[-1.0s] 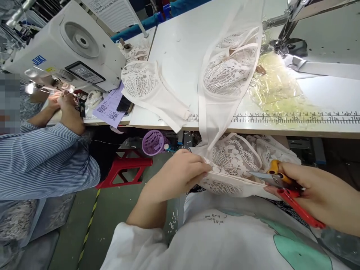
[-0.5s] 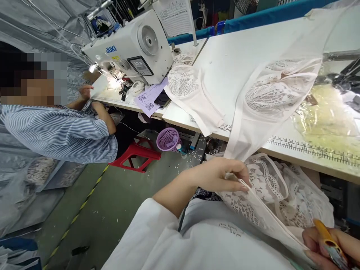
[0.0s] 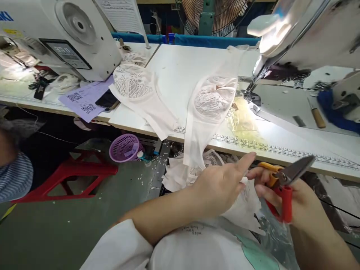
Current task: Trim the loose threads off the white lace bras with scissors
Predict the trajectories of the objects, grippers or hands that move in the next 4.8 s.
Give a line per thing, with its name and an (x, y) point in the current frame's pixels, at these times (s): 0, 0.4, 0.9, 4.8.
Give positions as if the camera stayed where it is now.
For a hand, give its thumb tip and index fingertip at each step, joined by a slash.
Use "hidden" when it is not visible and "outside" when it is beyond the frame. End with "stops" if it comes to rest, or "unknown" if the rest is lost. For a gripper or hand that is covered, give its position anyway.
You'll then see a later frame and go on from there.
red and yellow handled scissors: (282, 182) (285, 179) (285, 172) (275, 133)
white lace bra: (242, 206) (233, 203) (230, 199) (202, 188)
left hand: (244, 185)/(253, 154) (243, 183)/(240, 157) (237, 176)/(227, 189) (187, 185)/(191, 181)
right hand: (254, 185)/(264, 188) (244, 177)/(257, 180) (240, 170)/(253, 173) (224, 203)/(220, 201)

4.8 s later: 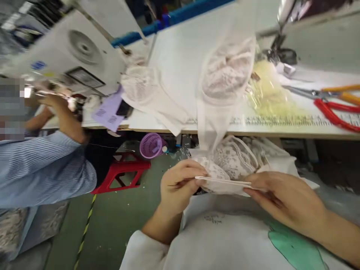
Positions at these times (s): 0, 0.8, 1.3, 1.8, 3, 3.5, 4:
red and yellow handled scissors: (326, 100) (326, 100) (326, 100) (326, 100) (326, 100) (326, 100) (306, 124)
white lace bra: (224, 180) (220, 176) (217, 184) (233, 182) (239, 181) (261, 176) (262, 164)
left hand: (205, 180)/(209, 176) (200, 173)/(207, 171) (210, 170)/(209, 170) (205, 167)/(204, 169) unknown
right hand: (253, 193)/(247, 191) (245, 186)/(241, 189) unknown

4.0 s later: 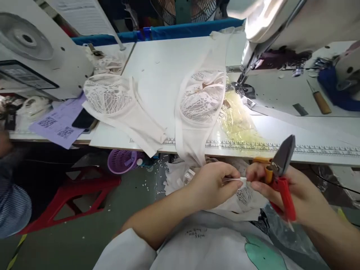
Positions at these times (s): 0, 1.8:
red and yellow handled scissors: (277, 174) (262, 202)
white lace bra: (239, 197) (221, 209)
left hand: (245, 186)/(242, 189) (240, 185)/(227, 186)
right hand: (258, 188)/(264, 185) (249, 215)/(262, 216)

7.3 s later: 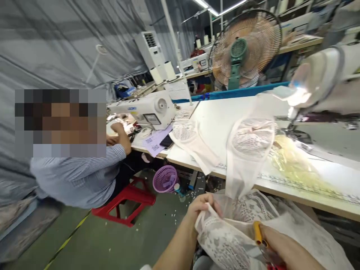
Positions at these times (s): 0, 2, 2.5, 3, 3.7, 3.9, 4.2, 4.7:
red and yellow handled scissors: hidden hidden hidden hidden (262, 207) (265, 200) (265, 191) (259, 193)
white lace bra: (251, 141) hidden (254, 204) (224, 225) (275, 231) (278, 228) (287, 225) (293, 232)
white lace bra: hidden hidden (270, 117) (264, 130) (271, 141) stops

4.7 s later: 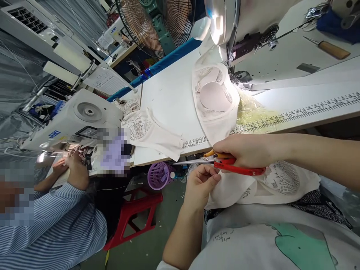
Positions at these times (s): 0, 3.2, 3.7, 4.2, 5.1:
red and yellow handled scissors: (220, 161) (256, 186) (275, 189) (302, 189) (292, 146)
white lace bra: (253, 186) (244, 198) (234, 196) (245, 194) (261, 189)
left hand: (223, 175)/(215, 177) (242, 191)/(241, 190) (206, 191)/(210, 194) (223, 180)/(222, 171) (260, 165)/(265, 170)
right hand: (229, 165)/(231, 161) (252, 189)/(267, 191) (280, 190)/(279, 193) (286, 202)/(293, 199) (260, 159)/(276, 159)

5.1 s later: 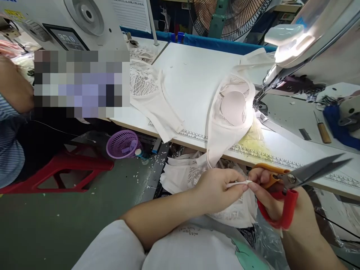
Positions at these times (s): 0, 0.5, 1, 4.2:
red and yellow handled scissors: (287, 184) (272, 198) (262, 208) (257, 177)
white lace bra: (236, 206) (226, 202) (226, 205) hidden
white lace bra: (232, 109) (232, 109) (232, 109) (184, 176)
left hand: (247, 186)/(246, 191) (240, 180)/(233, 186) (240, 182)/(232, 185) (165, 165)/(160, 146)

